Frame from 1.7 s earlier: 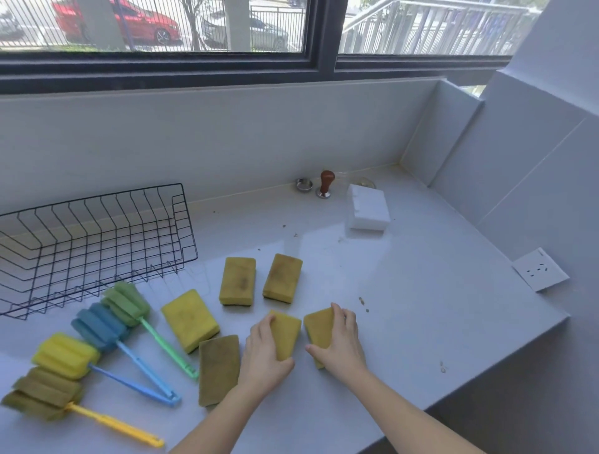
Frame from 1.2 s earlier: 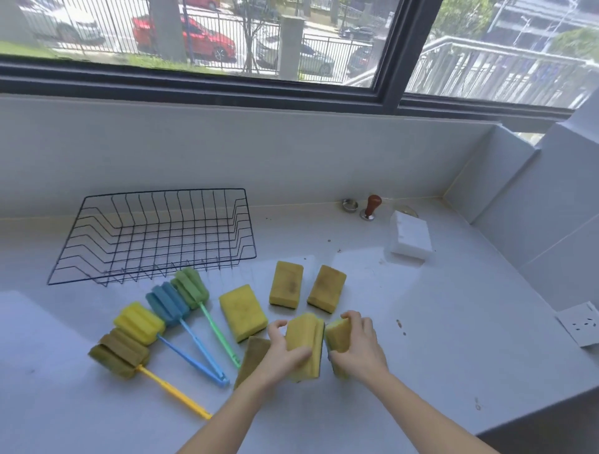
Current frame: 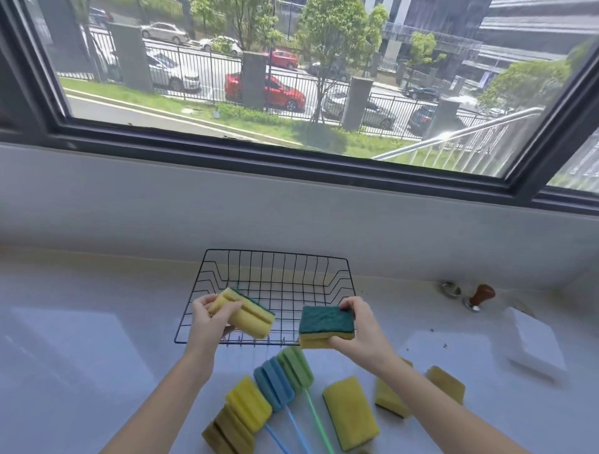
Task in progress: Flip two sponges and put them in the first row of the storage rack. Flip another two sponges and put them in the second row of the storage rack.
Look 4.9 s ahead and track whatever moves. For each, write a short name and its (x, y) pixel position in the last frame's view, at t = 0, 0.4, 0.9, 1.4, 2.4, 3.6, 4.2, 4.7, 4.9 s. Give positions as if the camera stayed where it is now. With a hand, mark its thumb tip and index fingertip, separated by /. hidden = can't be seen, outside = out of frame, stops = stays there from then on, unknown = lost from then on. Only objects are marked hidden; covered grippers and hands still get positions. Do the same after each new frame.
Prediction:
yellow sponge with green scouring side: (243, 314) (246, 306) (251, 275) (244, 284) (240, 284) (234, 285) stops
yellow sponge with green scouring side: (327, 326) (316, 312) (297, 287) (279, 287) (271, 286) stops
stained yellow sponge with green scouring side: (446, 385) (446, 385) (446, 385) (446, 385) (446, 385) (438, 399) (442, 431) outside outside
left hand: (238, 303)/(221, 294) (238, 312)/(242, 285) (241, 281)/(238, 269) (229, 291)/(233, 277) (239, 297)/(239, 281) outside/(361, 449) outside outside outside
right hand: (333, 339)/(340, 310) (318, 322)/(322, 294) (298, 297)/(306, 274) (280, 295)/(287, 270) (266, 294)/(282, 262) (476, 422)/(437, 389) outside/(461, 427) outside outside

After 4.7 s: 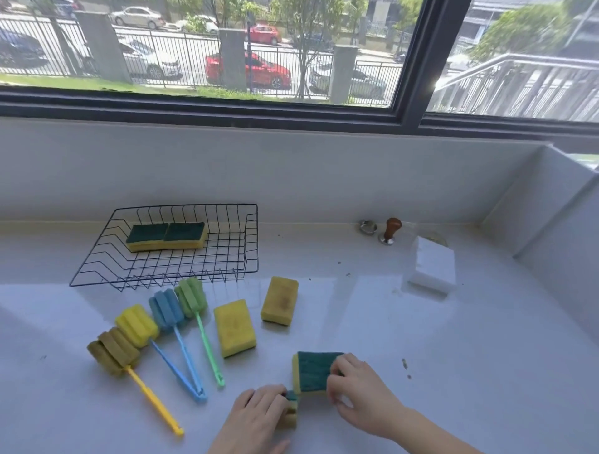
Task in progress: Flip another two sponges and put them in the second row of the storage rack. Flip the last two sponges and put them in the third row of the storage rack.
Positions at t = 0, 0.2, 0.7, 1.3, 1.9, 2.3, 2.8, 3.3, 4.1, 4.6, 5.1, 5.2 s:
brownish sponge with green scouring side: (285, 409) (281, 415) (259, 417) (162, 262) (168, 229) (178, 229) (209, 209) (228, 220) stops
stained yellow sponge with green scouring side: (318, 372) (317, 374) (309, 378) (222, 250) (208, 225) (215, 229) (223, 236) stops
bright yellow sponge with dark green scouring side: (235, 328) (235, 328) (235, 328) (235, 328) (235, 328) (235, 328) (235, 328) (235, 328) (235, 328) (244, 330) (258, 333) (258, 344)
stained yellow sponge with green scouring side: (280, 301) (280, 301) (280, 301) (280, 301) (280, 301) (280, 301) (280, 301) (280, 301) (280, 301) (275, 329) (296, 333) (295, 328)
left hand: outside/(282, 441) (284, 433)/(279, 422) (256, 411)/(264, 405) (166, 276)/(166, 258) (171, 242)/(171, 225) (181, 238)/(182, 224) (210, 221)/(211, 206) (223, 231)/(232, 214) (221, 329)/(226, 301) (247, 336)/(240, 307) (239, 347)/(249, 308) (248, 356)/(253, 324)
right hand: (338, 395)/(333, 391) (332, 391)/(320, 369) (325, 389)/(311, 369) (232, 261)/(229, 244) (221, 229)/(214, 220) (229, 234)/(220, 226) (218, 210)/(219, 197) (242, 226)/(236, 219) (284, 287)/(295, 274) (274, 322)/(271, 303) (299, 339)/(297, 308) (307, 341)/(298, 306)

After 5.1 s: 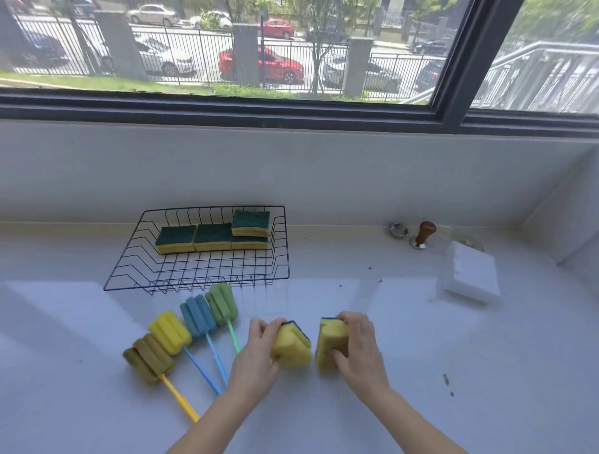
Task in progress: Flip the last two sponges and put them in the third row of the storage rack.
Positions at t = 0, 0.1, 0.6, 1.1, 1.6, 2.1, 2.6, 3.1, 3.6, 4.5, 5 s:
bright yellow sponge with dark green scouring side: (291, 344) (292, 354) (278, 374) (270, 365) (191, 303) (171, 241) (183, 234) (184, 228) (181, 227) (178, 226) (177, 224)
stained yellow sponge with green scouring side: (332, 344) (330, 339) (337, 361) (320, 347) (249, 291) (203, 229) (214, 226) stops
left hand: (275, 358)/(284, 318) (285, 369)/(288, 336) (277, 395)/(262, 378) (260, 388)/(254, 361) (172, 323)/(168, 300) (146, 245)/(152, 229) (165, 236)/(168, 220) (164, 233)/(171, 216) (164, 236)/(170, 214) (165, 235)/(166, 221) (170, 234)/(158, 238)
right hand: (336, 352)/(335, 319) (345, 354)/(335, 317) (343, 378)/(348, 350) (327, 359)/(318, 348) (253, 300)/(242, 290) (198, 233)/(190, 222) (211, 228)/(202, 218) (205, 232)/(202, 219) (208, 235)/(203, 219) (210, 244)/(203, 236) (213, 263)/(214, 245)

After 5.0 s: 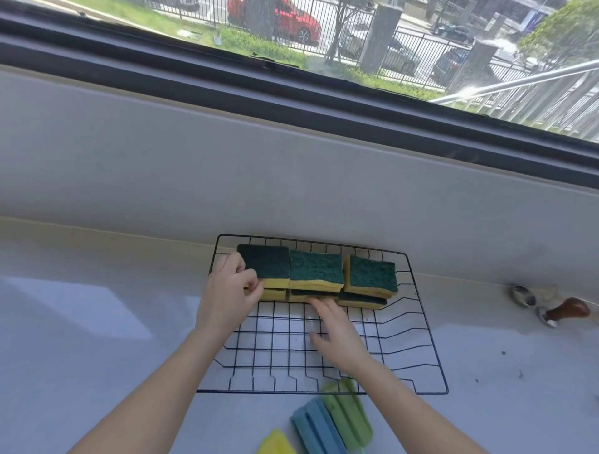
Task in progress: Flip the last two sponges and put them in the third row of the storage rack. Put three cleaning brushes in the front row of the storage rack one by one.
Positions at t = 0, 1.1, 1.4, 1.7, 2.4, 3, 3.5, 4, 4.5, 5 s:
green sponge brush with green handle: (358, 442) (358, 442) (358, 442) (358, 442) outside (342, 387) (297, 318) (286, 324) stops
blue sponge brush with light blue handle: (324, 440) (324, 440) (324, 440) (324, 440) outside (312, 410) (294, 342) (281, 352) (278, 344) (278, 344)
left hand: (259, 285)/(245, 294) outside outside outside outside outside (331, 356)/(334, 346) (293, 332)/(305, 326) (289, 356)/(303, 340) outside
right hand: (311, 330)/(308, 299) (392, 452)/outside outside outside outside (379, 437)/(357, 431) (325, 334)/(307, 323) (310, 331)/(292, 330) (312, 336)/(298, 320) outside

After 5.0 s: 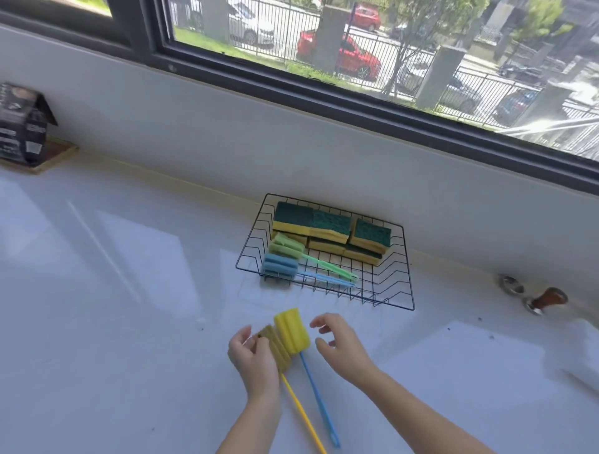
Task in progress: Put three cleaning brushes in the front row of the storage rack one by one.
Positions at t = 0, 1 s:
yellow sponge brush with blue handle: (300, 352) (315, 293)
olive-brown sponge brush with yellow handle: (281, 371) (302, 327)
left hand: (260, 341)/(250, 326) (319, 334)/(325, 326)
right hand: (318, 341)/(310, 327) (339, 318)/(329, 315)

